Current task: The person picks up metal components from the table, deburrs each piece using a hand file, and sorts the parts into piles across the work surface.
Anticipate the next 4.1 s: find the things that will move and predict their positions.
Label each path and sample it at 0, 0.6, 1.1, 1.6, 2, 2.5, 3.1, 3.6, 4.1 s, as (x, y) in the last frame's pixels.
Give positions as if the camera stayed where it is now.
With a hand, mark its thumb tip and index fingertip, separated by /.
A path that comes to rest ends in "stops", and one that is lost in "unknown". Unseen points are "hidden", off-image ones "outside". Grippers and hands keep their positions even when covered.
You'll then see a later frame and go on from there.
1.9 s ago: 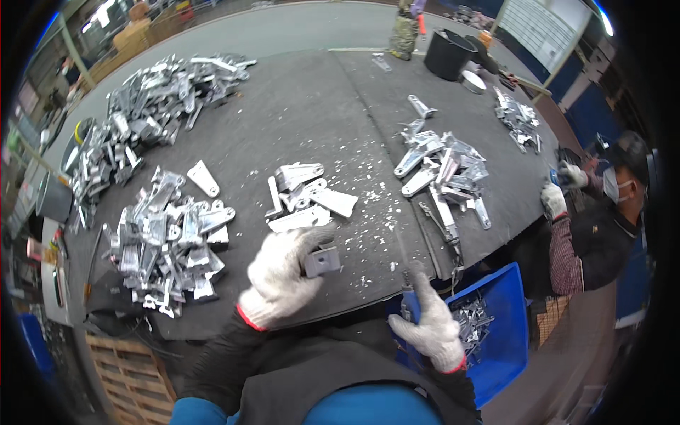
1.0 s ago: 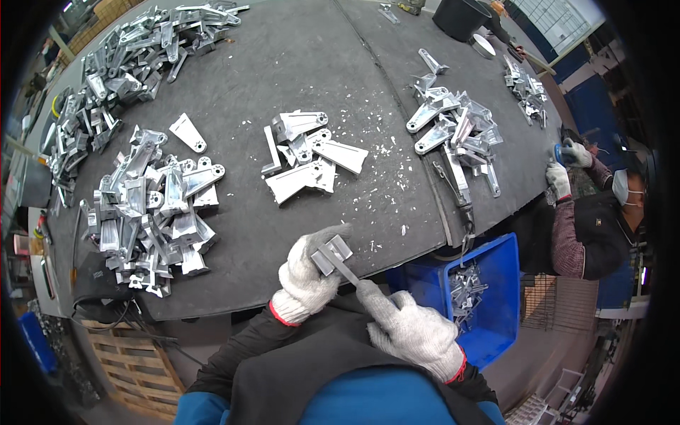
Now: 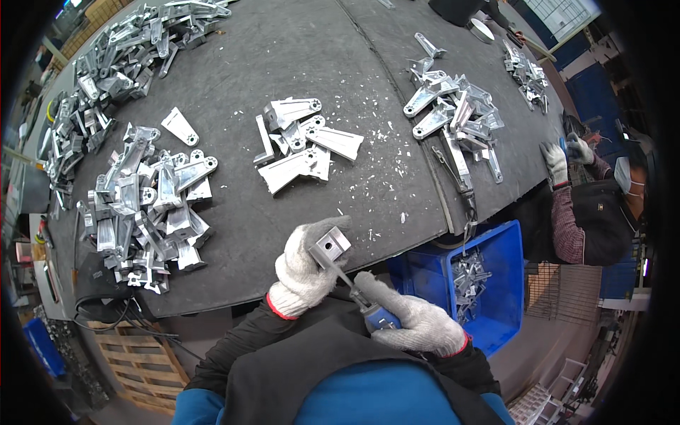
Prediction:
hand file with blue handle: (355, 290) (364, 264) (379, 249) (363, 286) (357, 297) (365, 281) (376, 263) (410, 208) (400, 195)
silver metal bracket: (329, 246) (333, 242) (335, 234) (317, 241) (317, 243) (317, 240) (326, 230) (317, 216) (433, 63)
left hand: (347, 255)/(339, 224) (342, 257)/(341, 219) (343, 250)/(339, 214) (344, 248)/(332, 214) (344, 249)/(332, 216) (342, 247)/(334, 216) (346, 242)/(336, 208) (346, 227)/(335, 194) (461, 86)/(442, 68)
right hand: (373, 336)/(361, 273) (379, 310)/(366, 274) (396, 286)/(373, 257) (377, 332)/(366, 281) (378, 339)/(360, 286) (380, 323)/(369, 281) (393, 296)/(372, 273) (399, 269)/(413, 213) (388, 252)/(403, 196)

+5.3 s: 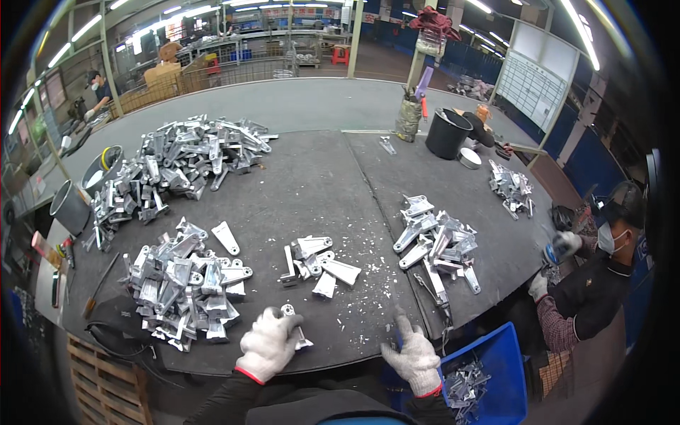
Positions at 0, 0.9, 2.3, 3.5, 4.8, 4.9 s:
hand file with blue handle: (398, 309) (361, 347) (340, 372) (357, 357) (342, 378) (343, 377)
silver metal bracket: (294, 328) (316, 343) (322, 350) (331, 343) (312, 341) (313, 340)
left hand: (291, 336)/(294, 316) (335, 350)/(325, 318) (340, 349)/(332, 334) (340, 343)/(337, 328) (335, 343)/(330, 327) (337, 342)/(331, 328)
right hand: (384, 350)/(401, 308) (364, 397)/(361, 348) (359, 406)/(342, 364) (371, 385)/(349, 357) (355, 413)/(344, 376) (357, 412)/(345, 373)

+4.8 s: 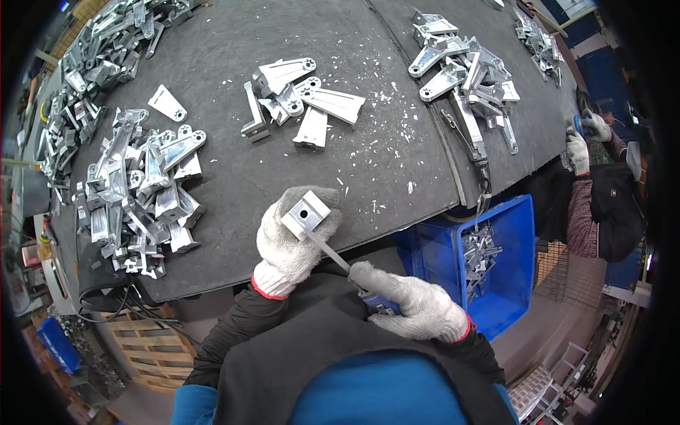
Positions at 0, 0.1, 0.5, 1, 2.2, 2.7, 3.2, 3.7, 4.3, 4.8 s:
hand file with blue handle: (352, 271) (353, 269) (356, 262) (371, 246) (428, 173) (435, 184) (363, 239) (363, 246) (362, 249) (369, 241)
silver metal bracket: (305, 215) (306, 214) (305, 213) (313, 206) (499, 76) stops
silver metal bracket: (335, 104) (335, 104) (335, 104) (335, 104) (349, 103) (331, 161) (324, 218) stops
left hand: (336, 219)/(326, 195) (339, 217)/(327, 196) (338, 216)/(326, 195) (341, 212)/(330, 190) (364, 81)/(362, 56) (343, 175)/(343, 128) (346, 226)/(344, 194) (348, 223)/(345, 203) (349, 222)/(348, 205) (344, 221)/(342, 204)
right hand: (372, 321)/(354, 268) (375, 320)/(355, 264) (376, 310)/(358, 266) (385, 280)/(362, 256) (411, 222)/(430, 168) (410, 224)/(435, 172) (380, 297)/(368, 240) (385, 290)/(358, 255) (377, 312)/(362, 254) (385, 293)/(360, 247)

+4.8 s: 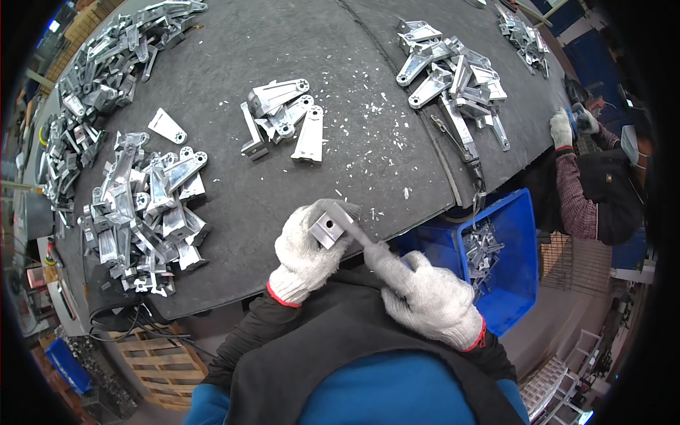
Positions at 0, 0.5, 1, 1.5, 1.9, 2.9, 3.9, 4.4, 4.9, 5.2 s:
hand file with blue handle: (371, 248) (379, 242) (379, 240) (369, 265) (366, 264) (369, 261) (400, 191) (409, 195) (415, 205) (376, 228)
silver metal bracket: (330, 226) (336, 218) (331, 216) (318, 219) (315, 220) (315, 220) (434, 41) (459, 49) stops
silver metal bracket: (310, 135) (310, 135) (310, 135) (310, 135) (310, 135) (310, 135) (316, 146) (318, 152) (338, 277) (315, 214)
left hand: (346, 230)/(343, 214) (356, 229)/(352, 207) (356, 226)/(347, 204) (352, 224)/(344, 203) (349, 222)/(338, 201) (347, 223)/(339, 204) (447, 51)/(432, 17) (309, 194)/(310, 184) (340, 263)/(352, 247) (332, 226)/(322, 205)
right hand: (391, 296)/(363, 254) (398, 277)/(370, 253) (398, 279)/(370, 248) (390, 299)/(360, 271) (386, 303)/(366, 267) (386, 319)/(365, 268) (395, 249)/(402, 194) (402, 248)/(409, 197) (396, 257)/(416, 201) (376, 293)/(370, 233)

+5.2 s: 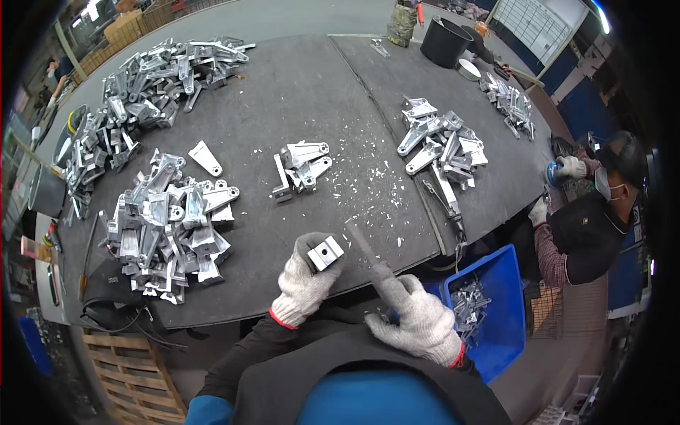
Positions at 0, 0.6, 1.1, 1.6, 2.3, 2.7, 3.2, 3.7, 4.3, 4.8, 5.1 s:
hand file with blue handle: (375, 263) (357, 287) (349, 296) (356, 286) (373, 275) (367, 286) (354, 303) (362, 292) (373, 285) (356, 299) (359, 297)
silver metal bracket: (325, 253) (329, 263) (329, 264) (331, 264) (337, 258) (324, 261) (317, 264) (319, 260) (319, 257) (308, 262) (310, 260)
left hand: (337, 265)/(330, 247) (353, 268)/(345, 248) (352, 268)/(343, 248) (353, 266)/(345, 246) (354, 265)/(349, 246) (349, 266)/(340, 245) (348, 265)/(337, 243) (351, 260)/(339, 240) stops
right hand: (372, 319)/(370, 266) (378, 326)/(356, 290) (368, 346)/(351, 296) (372, 330)/(357, 285) (392, 313)/(365, 279) (381, 332)/(369, 291) (373, 347)/(356, 302) (380, 325)/(358, 294) (386, 315)/(364, 294) (375, 342)/(358, 302) (382, 342)/(363, 296)

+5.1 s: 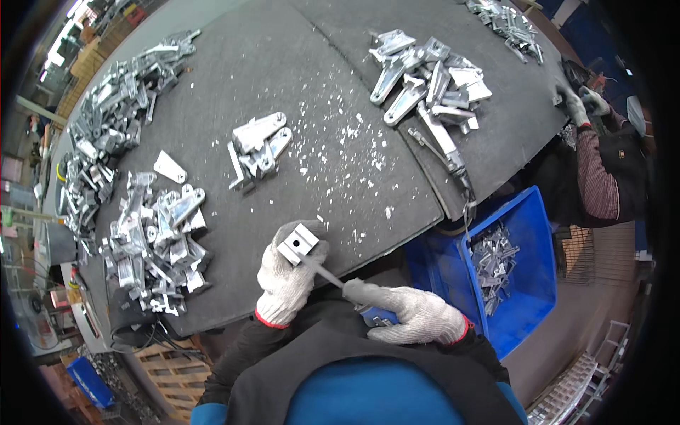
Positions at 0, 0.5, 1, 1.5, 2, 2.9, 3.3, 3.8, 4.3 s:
hand file with blue handle: (344, 287) (403, 200) (387, 206) (398, 198) (346, 271) (334, 289) (339, 279) (353, 258) (361, 250)
silver metal bracket: (297, 244) (405, 64) (379, 145) stops
silver metal bracket: (259, 130) (259, 130) (257, 134) (300, 224) (308, 256) (312, 255) (312, 251) (317, 243) (319, 240)
left hand: (325, 246)/(311, 222) (432, 65)/(397, 38) (260, 136)/(266, 105) (293, 243)/(299, 208) (328, 259)/(314, 227) (332, 260)/(322, 240) (328, 258)/(324, 237) (335, 250)/(331, 230) (334, 249)/(324, 230)
right hand: (373, 337)/(350, 285) (386, 261)/(406, 195) (383, 256)/(387, 202) (392, 255)/(400, 194) (362, 322)/(348, 265) (366, 337)/(339, 275) (365, 327)/(342, 276) (379, 294)/(344, 267) (388, 288)/(350, 259)

